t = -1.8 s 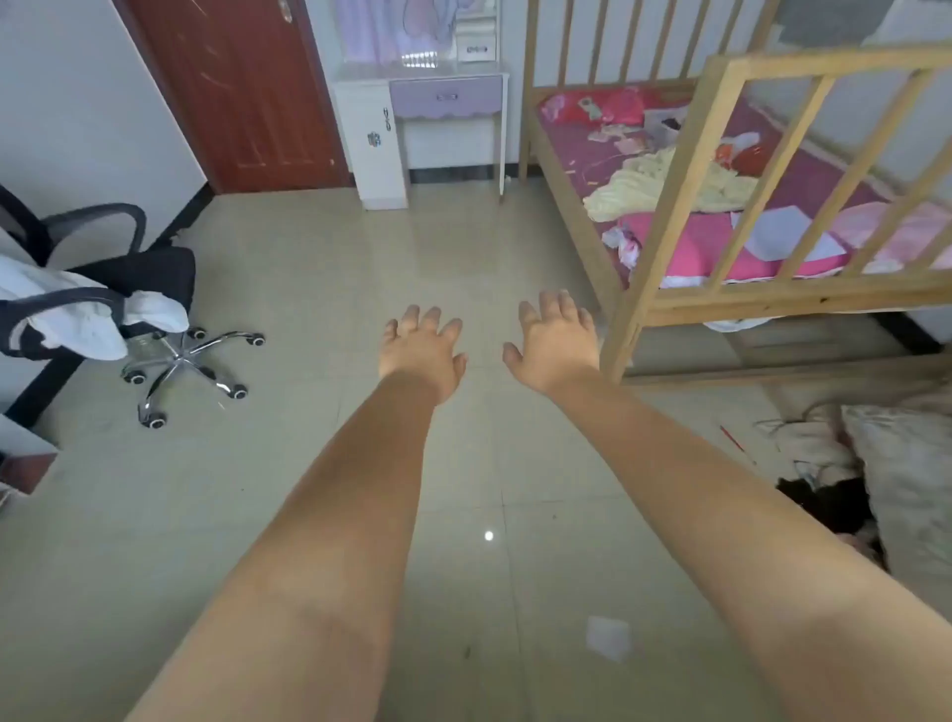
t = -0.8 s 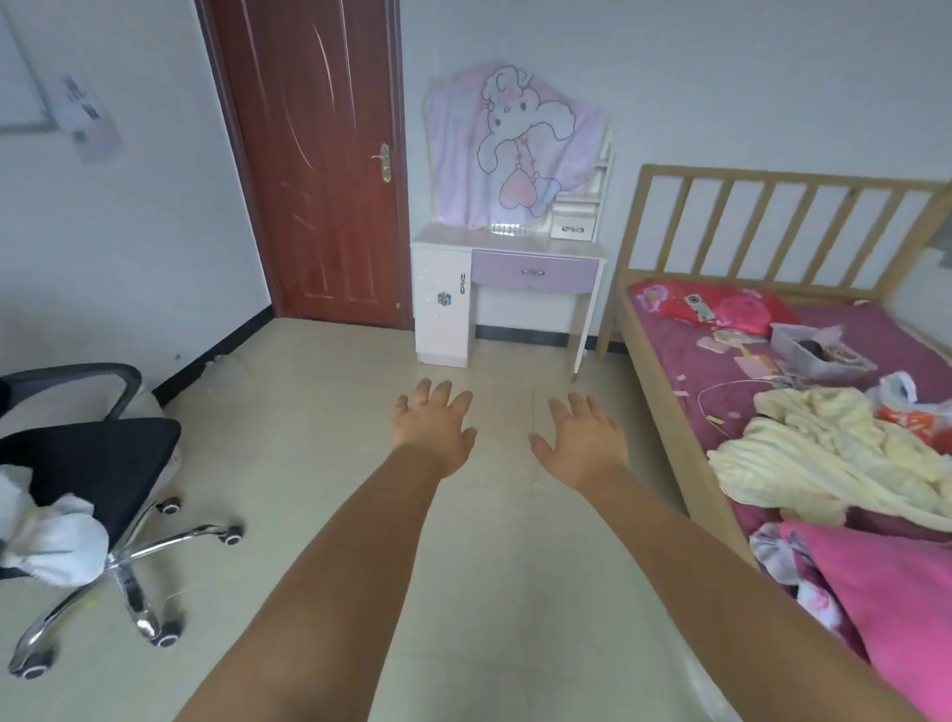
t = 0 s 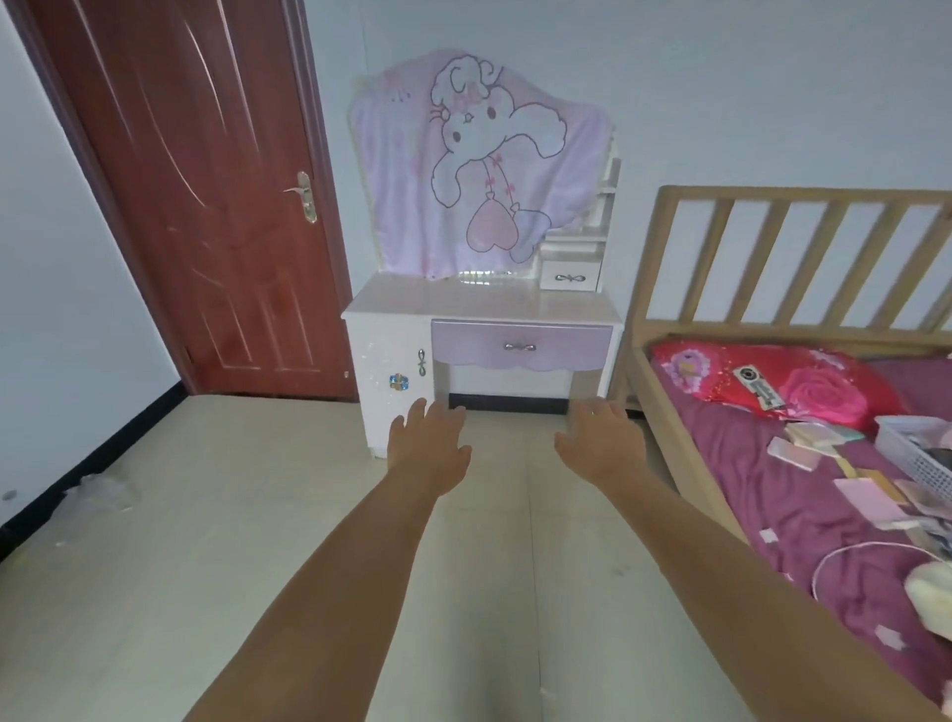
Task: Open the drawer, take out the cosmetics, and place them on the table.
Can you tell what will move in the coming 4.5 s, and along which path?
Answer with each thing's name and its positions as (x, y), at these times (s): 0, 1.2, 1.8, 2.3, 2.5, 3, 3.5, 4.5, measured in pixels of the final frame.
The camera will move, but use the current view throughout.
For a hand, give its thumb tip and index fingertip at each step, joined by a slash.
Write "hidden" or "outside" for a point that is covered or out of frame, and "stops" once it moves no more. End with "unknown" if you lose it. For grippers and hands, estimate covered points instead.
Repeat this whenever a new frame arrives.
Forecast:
lilac vanity drawer: (521, 345) (521, 345) (524, 351) (525, 368) (522, 373) (523, 383) (527, 399) (527, 399)
small square pink blush: hidden hidden hidden (497, 350) (497, 350) (497, 350) (496, 348) (475, 331)
left hand: (465, 437)/(459, 398) (469, 323)/(465, 316) (464, 343)/(464, 329) (464, 356)/(466, 344) (465, 360)/(467, 348) (460, 369)/(466, 357) (456, 352)/(453, 354) (450, 338)/(451, 337)
right hand: (558, 431)/(574, 408) (515, 337)/(520, 341) (514, 349)/(515, 345) (523, 354)/(527, 353) (524, 356)/(528, 351) (529, 372)/(528, 358) (501, 350)/(498, 349) (475, 344)/(471, 329)

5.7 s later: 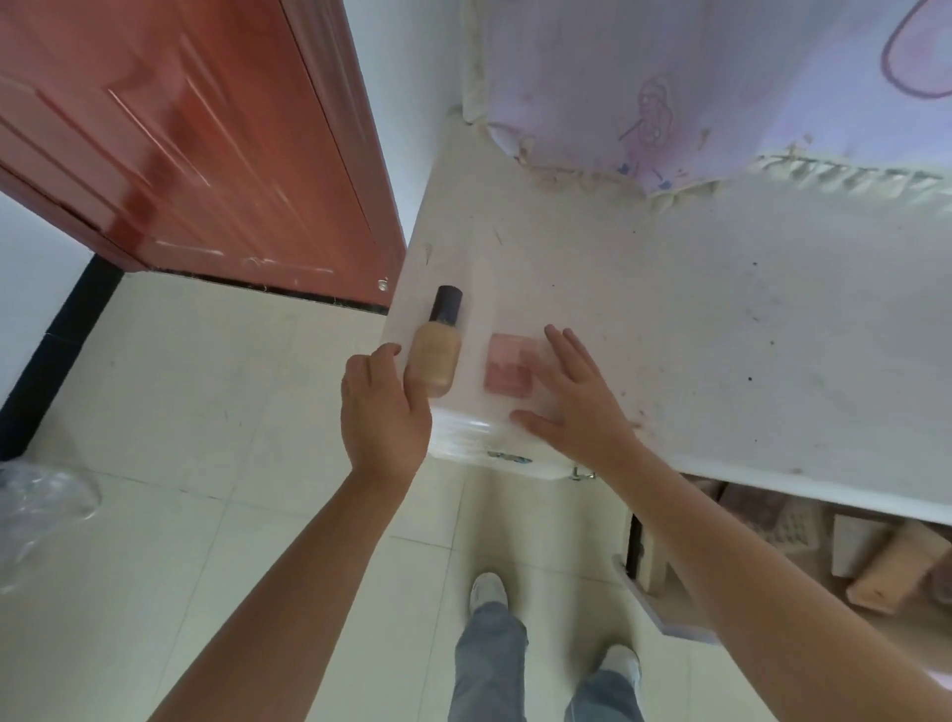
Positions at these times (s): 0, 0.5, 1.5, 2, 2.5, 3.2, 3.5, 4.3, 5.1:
square gray reflective compact: (857, 545) (857, 545) (873, 550) (943, 599) (641, 425) (600, 381) (575, 377) stops
peach cosmetic tube: (898, 566) (913, 565) outside outside (758, 403) (651, 388) (683, 413) (662, 398) (662, 398)
mauve blush in clear square case: outside outside outside outside outside outside outside (940, 566) outside
left hand: (407, 365)/(393, 353) (761, 589)/(759, 550) (852, 561)/(878, 535) (930, 640)/(946, 617) (636, 434)/(661, 395) (581, 404)/(604, 371) (675, 452)/(695, 414) (878, 585)/(873, 556) (938, 582)/(942, 561)
right hand: (515, 415)/(526, 358) (885, 613)/(892, 595) outside outside (778, 447)/(789, 380) (658, 392)/(675, 349) (778, 457)/(781, 423) (931, 585)/(939, 542) outside

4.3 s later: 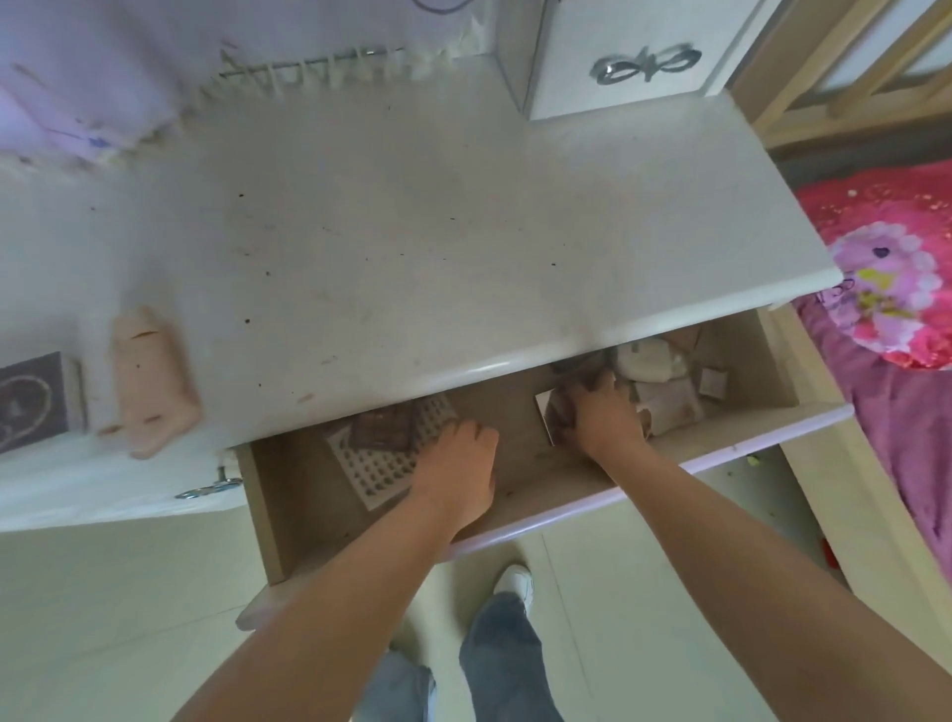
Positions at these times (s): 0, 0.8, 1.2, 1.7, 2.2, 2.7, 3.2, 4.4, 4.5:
rectangular reflective makeup palette: (549, 415) (597, 404) (533, 443) (265, 340) (270, 326) (291, 351) (268, 354) stops
mauve blush in clear square case: (570, 405) (650, 424) (608, 407) (373, 333) (371, 339) (363, 337) (371, 330) stops
clear false eyelash tray: (390, 457) (390, 457) (390, 457) (390, 457) (390, 457) (390, 457) (383, 462) (431, 452) (438, 458)
nine-shade eyeshadow palette: (384, 427) (384, 427) (384, 427) (384, 427) (384, 427) (384, 427) (386, 428) (537, 451) (563, 442)
left hand: (485, 457)/(488, 429) (568, 421)/(576, 398) (500, 498)/(505, 466) (292, 373)/(252, 339) (277, 370)/(262, 330) (259, 385)/(285, 342) (353, 513)/(350, 479) (420, 522)/(393, 423) (422, 538)/(397, 427)
right hand: (562, 427)/(566, 383) (631, 447)/(652, 392) (584, 445)/(600, 384) (377, 372)/(358, 294) (393, 355)/(342, 307) (391, 347)/(329, 310) (403, 479)/(392, 423) (531, 499)/(517, 418) (560, 497)/(548, 411)

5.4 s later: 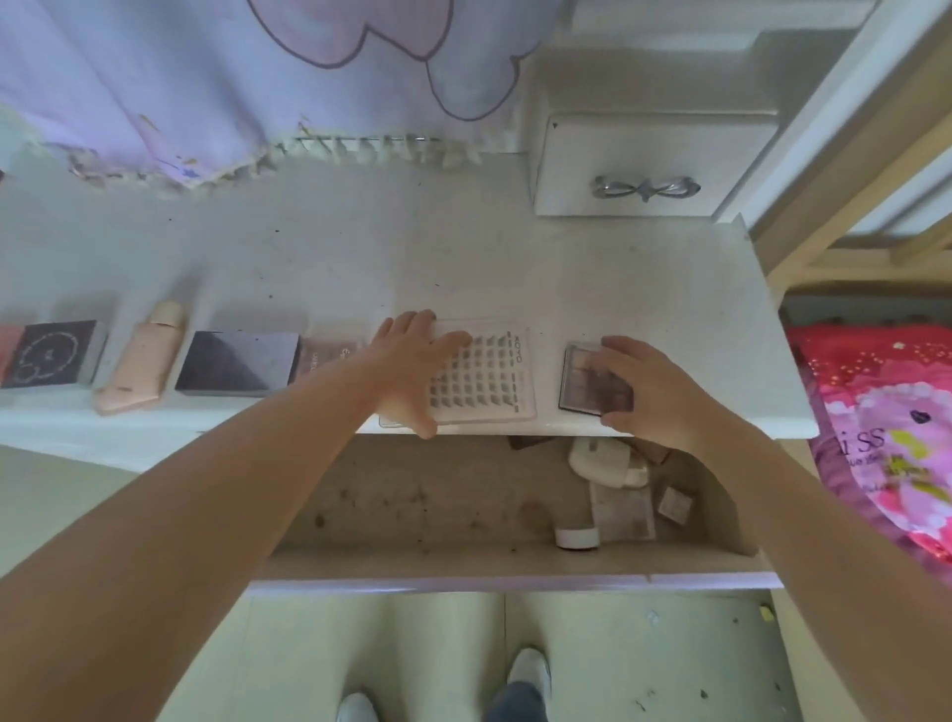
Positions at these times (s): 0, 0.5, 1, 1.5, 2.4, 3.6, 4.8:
small round white jar: (577, 536) (577, 536) (590, 535) (550, 539) (664, 365) stops
cream oval cosmetic bottle: (607, 462) (607, 462) (599, 458) (612, 501) (724, 371) (739, 360) (739, 360)
clear square makeup case: (623, 511) (623, 511) (623, 511) (623, 511) (623, 511) (626, 510) (665, 255)
tiny clear eyeshadow case: (675, 505) (675, 505) (675, 505) (675, 505) (675, 505) hidden (731, 266)
left hand: (430, 431)/(470, 331) (509, 445)/(513, 365) (599, 540)/(594, 515) (562, 552)/(556, 538) (674, 380)/(664, 346) (602, 520)/(593, 471) (660, 223)/(635, 210)
right hand: (599, 414)/(581, 352) (598, 415)/(597, 356) (603, 487)/(596, 436) (619, 526)/(618, 470) (759, 372)/(710, 356) (684, 497)/(659, 482) (728, 274)/(735, 267)

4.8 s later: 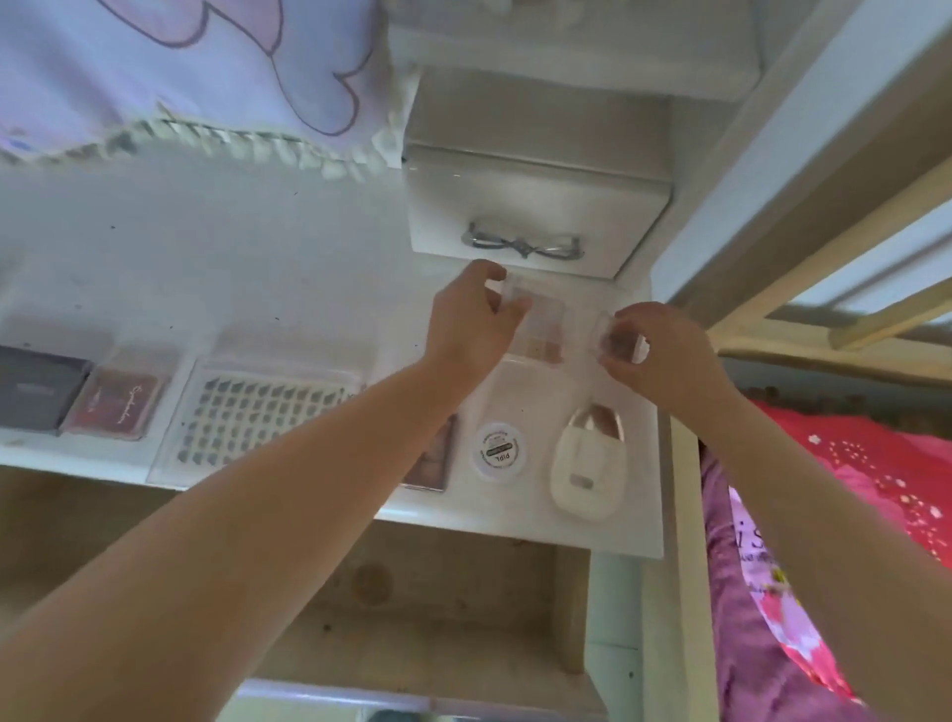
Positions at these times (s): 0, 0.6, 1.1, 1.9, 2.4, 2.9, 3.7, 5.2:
tiny clear eyeshadow case: (620, 341) (611, 318) stops
tall square foundation bottle with black cap: (380, 508) (380, 508) (380, 508) (407, 503) (331, 589) (312, 428) (367, 288) hidden
brown contour palette: hidden hidden hidden (466, 568) (451, 571) (425, 568) (436, 320) hidden
rounded pink compact: hidden hidden (62, 489) (62, 489) (62, 489) hidden hidden (94, 466)
left hand: (523, 289)/(505, 267) (519, 314)/(496, 291) (310, 664)/(312, 643) (358, 527)/(372, 476) (299, 618)/(287, 589) (315, 484)/(310, 475) (366, 315)/(341, 341) outside
right hand: (605, 355)/(616, 347) (616, 358)/(611, 339) (476, 585)/(486, 503) (450, 603)/(486, 526) (447, 598)/(470, 527) (410, 647)/(420, 553) (424, 374)/(437, 295) (112, 521)/(132, 468)

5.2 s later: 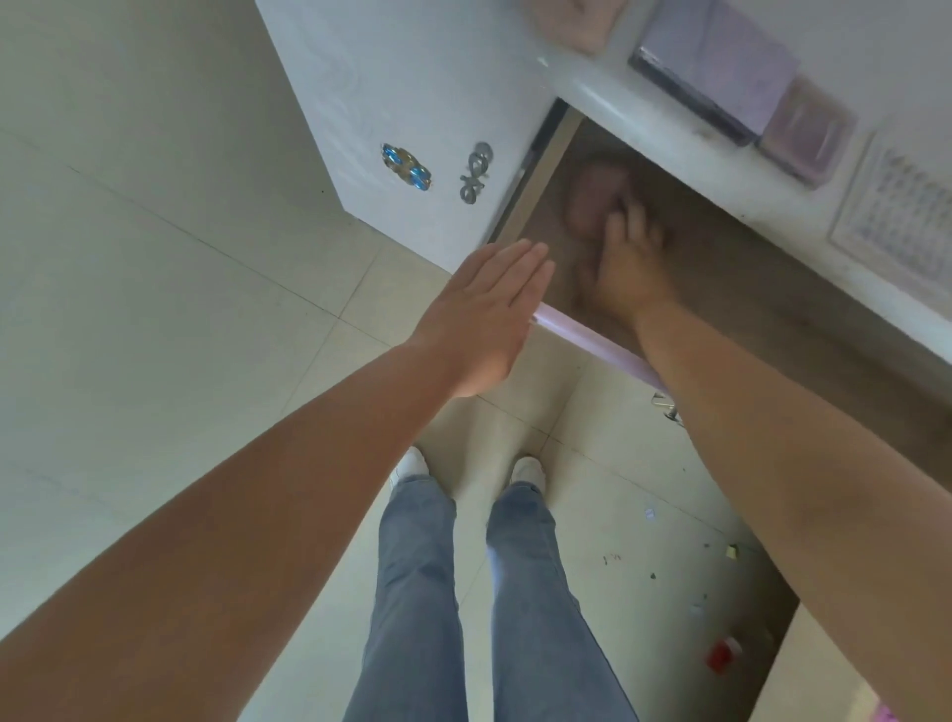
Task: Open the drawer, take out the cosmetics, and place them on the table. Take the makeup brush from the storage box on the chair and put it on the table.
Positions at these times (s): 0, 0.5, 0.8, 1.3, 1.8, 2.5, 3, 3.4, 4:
lilac vanity drawer: (729, 365) (729, 365) (729, 365) (729, 365) (733, 401) (813, 395) (868, 345) (891, 332) outside
rounded pink compact: (598, 199) (609, 283) (874, 288) (945, 89) outside stops
left hand: (531, 306)/(553, 238) (515, 314)/(544, 241) (642, 294)/(650, 212) (836, 252)/(854, 173) (678, 428)/(688, 381) (712, 363)/(734, 346) (774, 274)/(874, 156) (784, 257)/(870, 140) outside
right hand: (580, 263)/(608, 218) (587, 320)/(628, 268) (815, 353)/(869, 293) (937, 138)/outside (791, 485)/(803, 423) (853, 449)/(907, 423) (869, 418)/outside (873, 396)/outside outside

